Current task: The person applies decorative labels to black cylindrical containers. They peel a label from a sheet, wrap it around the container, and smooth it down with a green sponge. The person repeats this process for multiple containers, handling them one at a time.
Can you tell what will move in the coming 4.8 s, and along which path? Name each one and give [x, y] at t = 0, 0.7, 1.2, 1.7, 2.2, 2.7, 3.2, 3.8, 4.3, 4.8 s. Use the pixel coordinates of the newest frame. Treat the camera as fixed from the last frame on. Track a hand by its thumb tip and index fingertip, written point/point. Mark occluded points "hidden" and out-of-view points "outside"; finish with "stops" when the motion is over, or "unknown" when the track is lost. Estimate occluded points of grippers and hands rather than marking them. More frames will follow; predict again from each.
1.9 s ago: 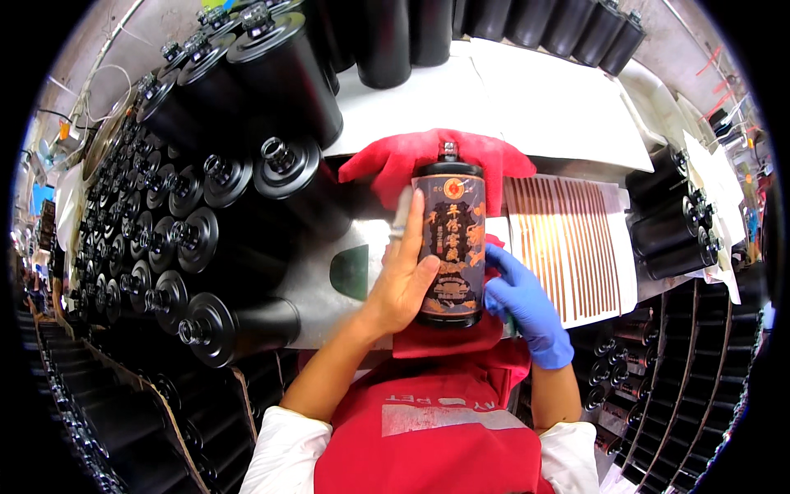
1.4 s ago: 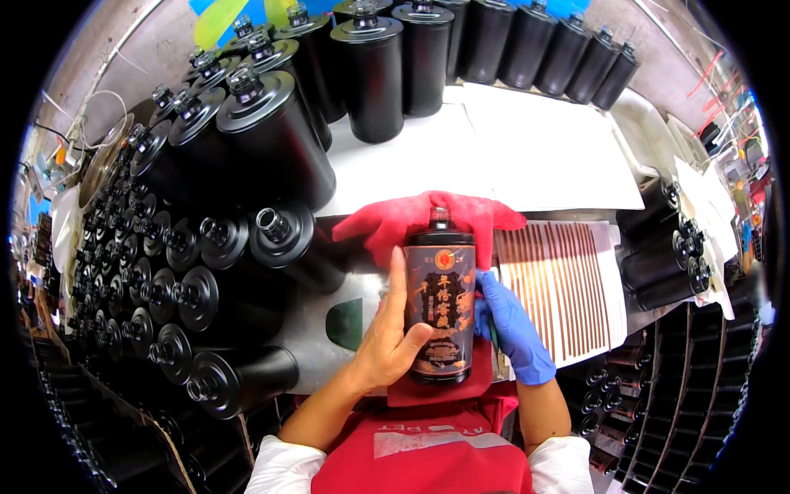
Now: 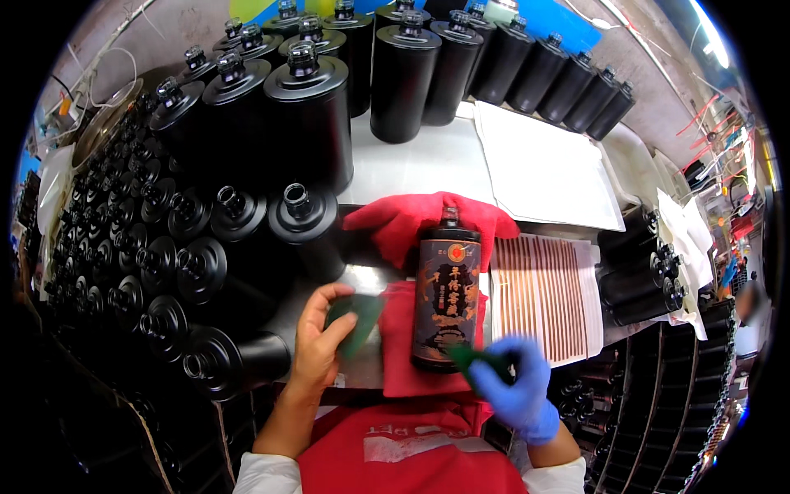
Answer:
green scraper pad: [476, 359] [489, 284] [469, 305] [507, 308] [488, 322] [467, 331] [487, 217] [464, 251] [463, 244] [530, 386]
green scraper pad: [354, 321] [408, 275] [427, 300] [374, 300] [398, 323] [338, 323] stops
left hand: [361, 318]/[352, 289] [405, 257]/[399, 249] [415, 287]/[406, 271] [374, 288]/[365, 278] [390, 309]/[381, 297] [334, 311]/[329, 300] [429, 358]/[412, 302] [425, 358]/[413, 314] [441, 365]/[417, 316] [438, 382]/[415, 310]
right hand: [474, 369]/[485, 347] [492, 267]/[497, 250] [480, 295]/[492, 272] [508, 298]/[516, 283] [492, 310]/[502, 292] [476, 340]/[490, 333] [480, 232]/[488, 217] [478, 278]/[479, 263] [481, 280]/[479, 265] [535, 386]/[551, 368]

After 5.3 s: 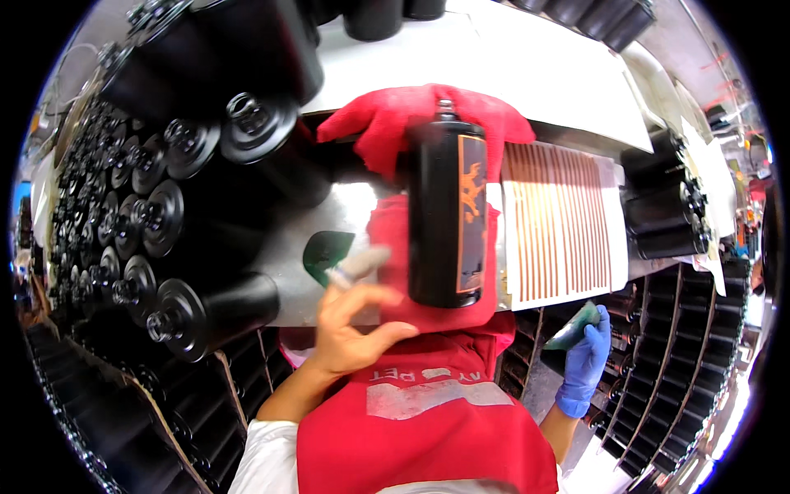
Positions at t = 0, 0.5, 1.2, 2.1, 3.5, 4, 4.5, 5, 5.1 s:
black bottle with decorative label: [447, 211] [447, 211] [447, 211] [447, 211] [447, 211] [443, 211] [425, 227] [430, 229] [434, 229]
green scraper pad: [571, 329] [592, 328] [628, 344] [641, 240] [600, 211] [593, 206] [562, 205] [591, 216] [591, 216]
thin gold decal strip: hidden hidden [621, 263] [514, 172] [495, 157] [487, 163] [464, 155] [473, 156] [473, 159]
left hand: [402, 320]/[387, 295] [363, 372]/[356, 342] [349, 327]/[354, 307] [419, 166]/[417, 172] [411, 139]/[391, 145] [498, 297]/[497, 237] [446, 333]/[394, 217] [476, 302]/[487, 249] [477, 301]/[486, 248]
right hand: [589, 330]/[596, 306] [618, 287]/[609, 298] [641, 295]/[629, 289] [609, 175]/[611, 182] [578, 160]/[581, 168] [567, 155]/[571, 167] [524, 150]/[526, 160] [551, 161]/[553, 169] [550, 161]/[552, 168]

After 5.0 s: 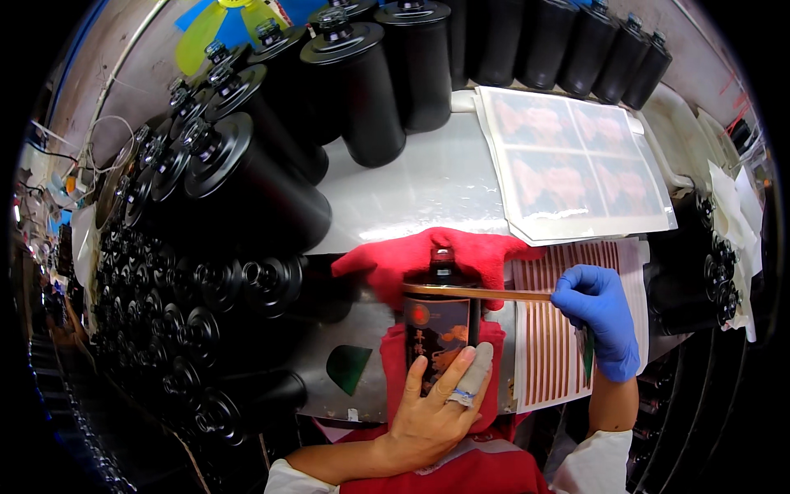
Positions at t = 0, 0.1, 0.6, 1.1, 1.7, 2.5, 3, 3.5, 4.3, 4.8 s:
green scraper pad: [588, 348] [588, 346] [592, 356] [592, 343] [556, 324] [525, 351] [525, 347] [529, 344] [535, 340] [524, 353]
thin gold decal strip: [475, 293] [477, 292] [476, 289] [480, 292] [460, 294] [440, 292] [441, 293] [451, 292] stops
left hand: [475, 414]/[485, 374] [476, 413]/[485, 373] [406, 285]/[416, 279] [422, 284]/[423, 283] [482, 419]/[498, 386] [462, 433]/[460, 379] [466, 429]/[475, 378] [420, 276]/[385, 231] [438, 287]/[393, 226] [431, 279]/[393, 223]
right hand: [554, 294]/[556, 299] [553, 292]/[556, 297] [567, 301]/[574, 302] [569, 286]/[574, 290] [524, 276]/[530, 284] [479, 291]/[478, 295] [485, 286]/[487, 290] [480, 328]/[482, 329] [551, 306]/[535, 304] [529, 345]/[519, 323]

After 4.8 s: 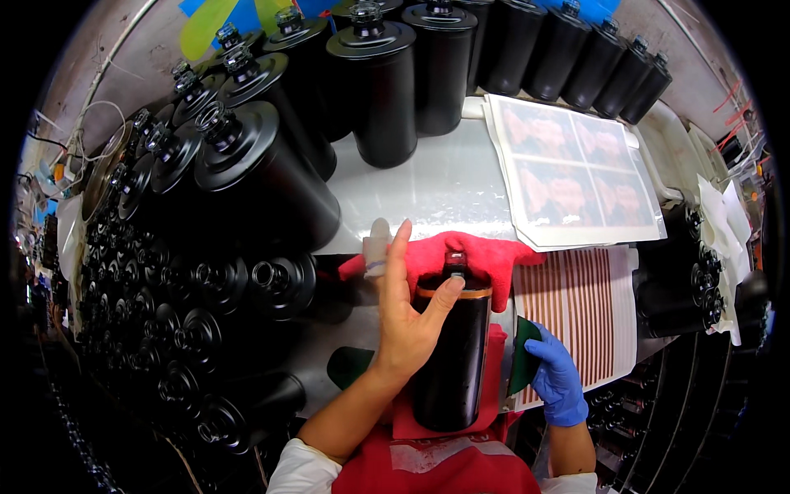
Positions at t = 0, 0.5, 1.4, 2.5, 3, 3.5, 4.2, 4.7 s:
green scraper pad: [523, 353] [524, 352] [467, 303] [508, 315] [503, 314] [503, 320] [586, 417] [598, 415]
thin gold decal strip: [465, 294] [465, 295] [430, 291] [455, 289] [453, 288] [455, 288] [450, 274] [453, 274]
left hand: [440, 282]/[404, 227] [448, 286]/[408, 226] [490, 431]/[477, 384] [443, 427]/[402, 358] [441, 426]/[414, 368] [449, 429]/[408, 361] [437, 398]/[407, 351] [443, 408]/[411, 350]
right hand: [529, 346]/[517, 325] [529, 345]/[519, 325] [487, 302]/[498, 264] [511, 298]/[519, 275] [508, 298]/[518, 274] [507, 304]/[516, 281] [611, 382]/[602, 390] [619, 386]/[617, 383]

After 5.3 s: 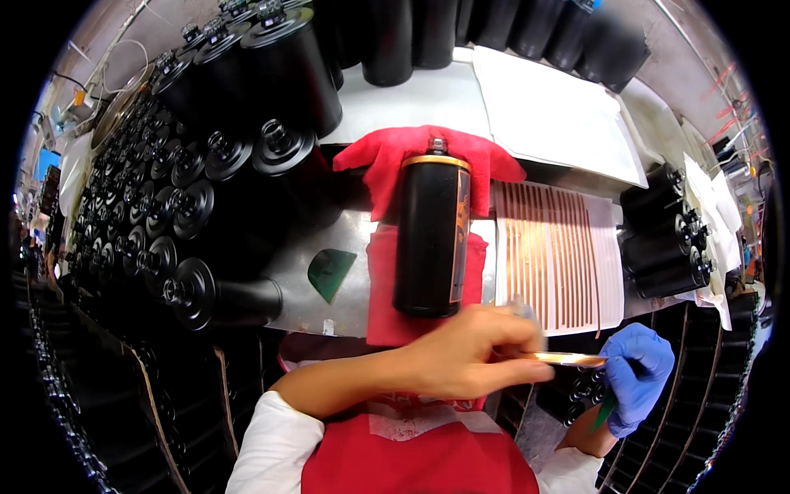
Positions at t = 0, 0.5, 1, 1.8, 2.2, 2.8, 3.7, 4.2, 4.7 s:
green scraper pad: [605, 411] [573, 360] [571, 350] [573, 347] [572, 349] [570, 350] [550, 341] [522, 353] hidden
thin gold decal strip: [562, 359] [482, 319] [486, 316] [489, 317] [486, 315] [487, 333] [469, 317] [455, 322] [431, 326]
left hand: [533, 381]/[527, 369] [395, 330]/[394, 321] [394, 312]/[411, 305] [425, 312]/[392, 243] [421, 312]/[392, 240] unknown
right hand: [599, 359]/[604, 353] [568, 313]/[564, 318] [568, 305]/[562, 311] [569, 304]/[563, 310] [568, 307]/[564, 313] [566, 310]/[560, 316] [539, 302]/[539, 305] [505, 314]/[507, 314] [479, 322]/[483, 322]

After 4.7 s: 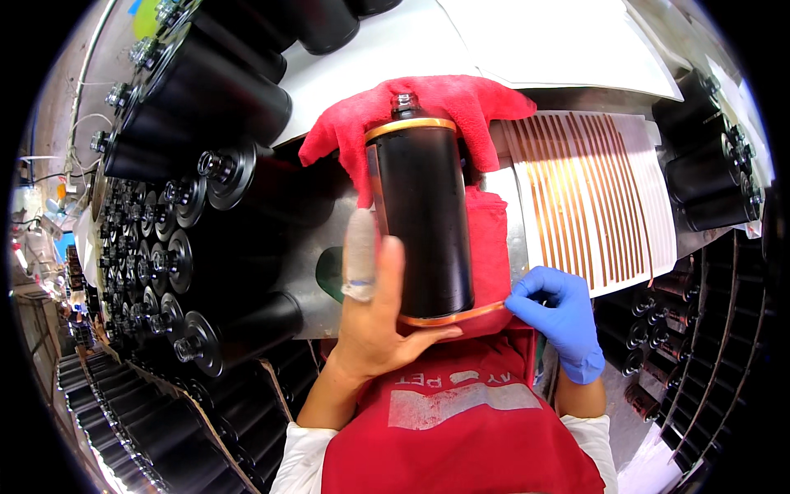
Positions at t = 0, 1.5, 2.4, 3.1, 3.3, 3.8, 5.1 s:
green scraper pad: hidden [508, 350] [504, 353] [475, 371] [479, 372] [490, 364] [521, 334]
thin gold decal strip: [453, 317] [438, 319] [437, 317] [429, 318] [431, 317] [435, 315] [453, 314]
left hand: [453, 326]/[391, 230] [431, 323]/[381, 224] [441, 319]/[388, 222] [435, 331]/[407, 234] [438, 331]/[412, 237] [431, 331]/[400, 228] [461, 310]/[434, 226]
right hand: [508, 305]/[514, 303] [476, 298]/[479, 297] [473, 302]/[480, 294] [442, 345]/[462, 319] [461, 323]/[468, 318] [480, 307]/[486, 303] [508, 323]/[522, 295]

